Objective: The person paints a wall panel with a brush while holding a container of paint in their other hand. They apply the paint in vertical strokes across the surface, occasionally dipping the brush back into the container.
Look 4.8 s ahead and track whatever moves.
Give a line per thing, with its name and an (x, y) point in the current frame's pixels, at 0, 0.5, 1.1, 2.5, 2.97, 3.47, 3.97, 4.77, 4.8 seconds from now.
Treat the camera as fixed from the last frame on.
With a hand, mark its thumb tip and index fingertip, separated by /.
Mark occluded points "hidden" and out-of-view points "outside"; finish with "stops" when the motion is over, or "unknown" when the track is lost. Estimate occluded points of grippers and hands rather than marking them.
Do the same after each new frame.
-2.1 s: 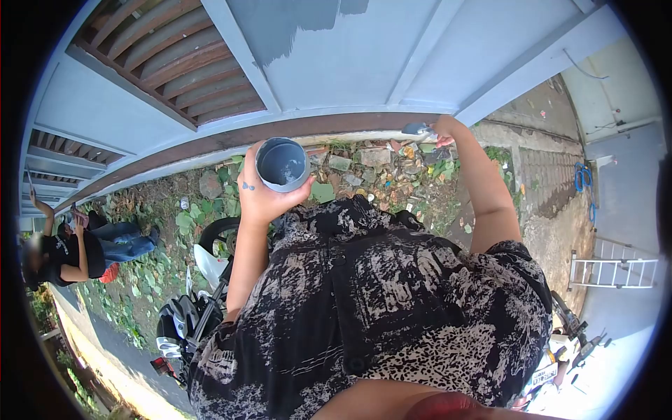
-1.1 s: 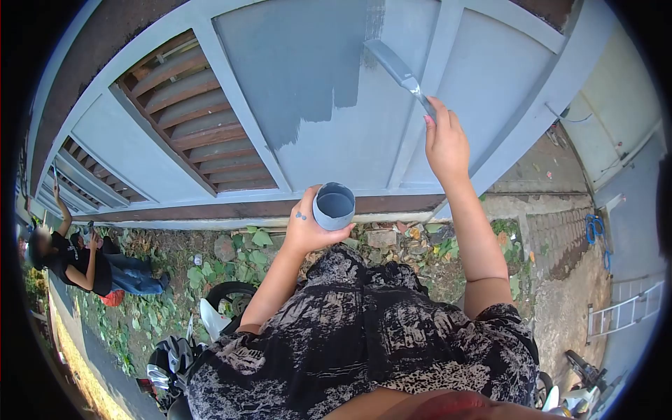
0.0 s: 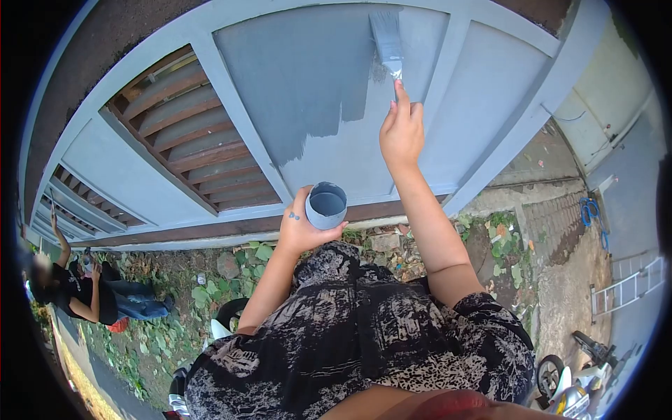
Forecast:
round gray paint cup: (326, 206) (322, 205) (319, 205) (313, 216) (310, 215) (310, 218) stops
gray paintbrush: (393, 65) (390, 100) (406, 114) (392, 117) (381, 147) (389, 119) (379, 153) (390, 155) (390, 155)
right hand: (394, 107)/(398, 84) (391, 137)/(394, 116) (405, 152)/(412, 132) (400, 149)/(396, 136) (387, 168)/(385, 159) (390, 154)/(394, 134) (384, 185)/(386, 167) (392, 183)/(394, 167) (392, 183)/(395, 167)

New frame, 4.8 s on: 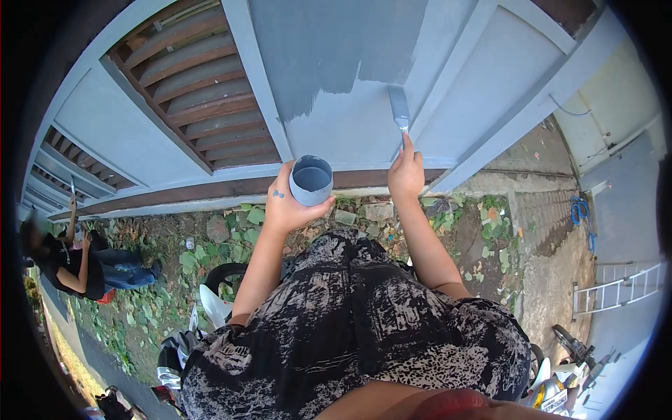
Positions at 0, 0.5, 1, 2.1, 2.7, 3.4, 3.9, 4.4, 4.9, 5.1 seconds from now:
gray paintbrush: (402, 122) (447, 40) (455, 31) (447, 29) (463, 30) (475, 34) (449, 26) (452, 26) (455, 26) (444, 26)
right hand: (401, 151)/(405, 134) (435, 78)/(446, 57) (441, 70)/(454, 50) (436, 68)/(446, 47) (451, 67)/(463, 50) (463, 68)/(475, 51) (445, 65)/(452, 44) (447, 61)/(453, 41) (450, 65)/(457, 44) (443, 64)/(447, 44)

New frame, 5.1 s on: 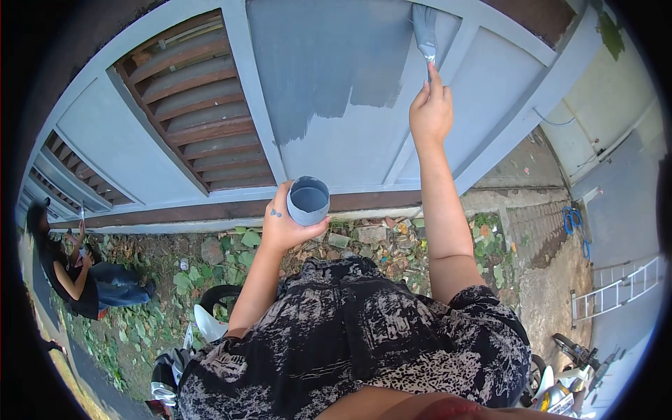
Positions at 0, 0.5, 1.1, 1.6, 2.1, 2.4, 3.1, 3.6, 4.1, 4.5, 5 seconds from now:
round gray paint cup: (308, 201) hidden hidden (305, 203) (306, 199) (307, 200) (305, 201) (305, 202) (303, 204) (303, 205) (298, 212)
gray paintbrush: (427, 50) (427, 51) (427, 71) (421, 67) (432, 63) (433, 57) (435, 58) (435, 55) (420, 75) (405, 112) (425, 98)
right hand: (426, 86)/(430, 67) (424, 86)/(429, 68) (421, 110)/(428, 91) (417, 102)/(424, 83) (423, 102)/(431, 82) (426, 94)/(434, 75) (426, 96)/(434, 75) (428, 91)/(436, 71) (416, 108)/(423, 90) (407, 142)/(410, 126) (434, 125)/(432, 111)

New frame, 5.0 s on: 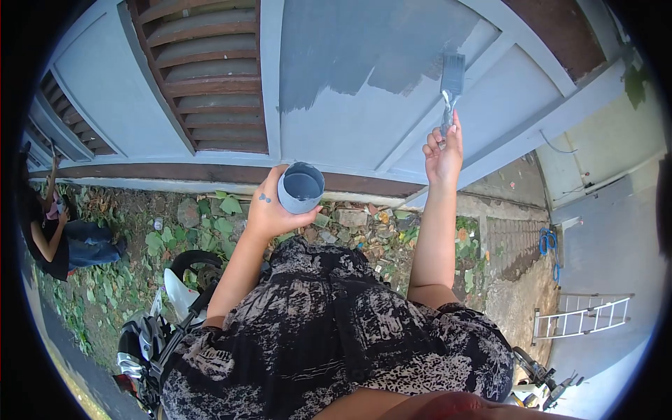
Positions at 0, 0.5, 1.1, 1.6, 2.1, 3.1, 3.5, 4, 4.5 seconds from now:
round gray paint cup: (300, 187) (298, 193) (305, 192) (310, 192) (311, 196) (318, 198) (320, 195) (312, 198) (307, 199)
gray paintbrush: (449, 97) (446, 83) (415, 124) (454, 92) (435, 72) (407, 124) (447, 73) (406, 114) (415, 116)
left hand: (318, 208)/(293, 169) (317, 211)/(291, 175) (323, 211)/(299, 176) (327, 211)/(304, 176) (330, 212)/(306, 178) (337, 214)/(313, 180) (339, 212)/(315, 177) (331, 215)/(307, 181) (326, 215)/(301, 181)
right hand: (454, 125)/(452, 111) (445, 111)/(444, 98) (416, 148)/(415, 137) (439, 123)/(452, 108) (418, 99)/(430, 86) (397, 155)/(407, 138) (435, 108)/(447, 89) (397, 146)/(405, 128) (403, 150)/(414, 133)

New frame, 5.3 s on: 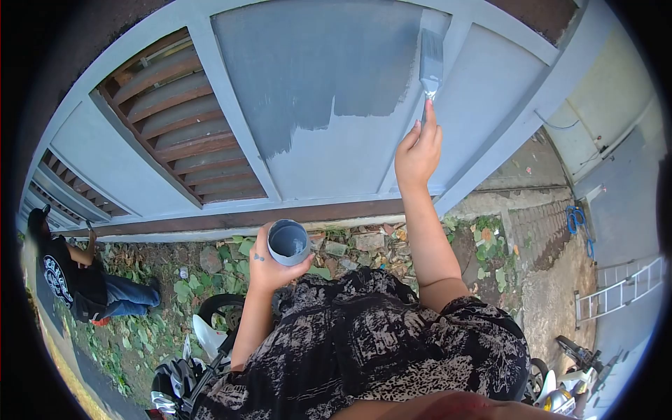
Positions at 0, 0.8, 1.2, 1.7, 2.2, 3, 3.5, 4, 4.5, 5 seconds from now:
gray paintbrush: (430, 84) (425, 59) (406, 106) (422, 112) (407, 115) (419, 119) (429, 79) (428, 58) (423, 58) (413, 94)
right hand: (417, 125)/(430, 102) (415, 100)/(425, 77) (401, 145)/(408, 123) (414, 152)/(423, 129) (403, 151)/(410, 131) (428, 153)/(424, 133) (424, 116)/(435, 96) (415, 91)/(426, 73) (408, 90)/(418, 72) (402, 128)/(411, 109)

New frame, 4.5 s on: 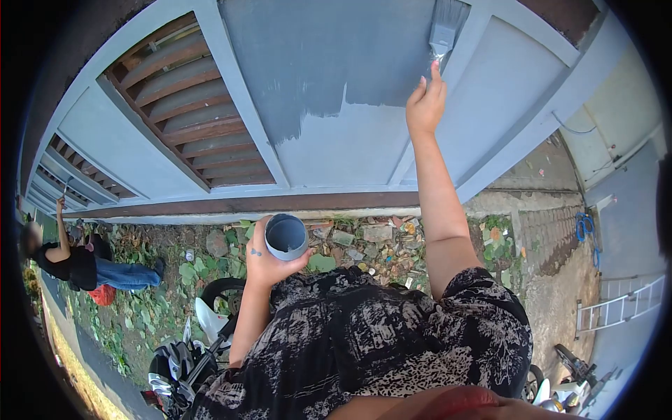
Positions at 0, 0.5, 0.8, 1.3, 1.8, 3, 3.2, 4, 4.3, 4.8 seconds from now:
gray paintbrush: (439, 48) (427, 85) (420, 108) (409, 143) (441, 86) (436, 71) (443, 67) (443, 64) (439, 105) (443, 193)
left hand: (308, 250)/(277, 219) (314, 251)/(284, 220) (316, 250)/(285, 219) (317, 250)/(287, 217) (313, 250)/(284, 217) (307, 255)/(276, 221) (304, 254)/(274, 221) (298, 255)/(269, 222) (297, 255)/(270, 219) (312, 249)/(292, 212)
right hand: (422, 81)/(434, 63) (415, 119)/(425, 101) (411, 144)/(420, 125) (406, 174)/(412, 155) (430, 128)/(440, 104) (431, 109)/(438, 87) (436, 108)/(447, 84) (440, 100)/(449, 78) (446, 136)/(445, 118) (450, 201)/(443, 200)

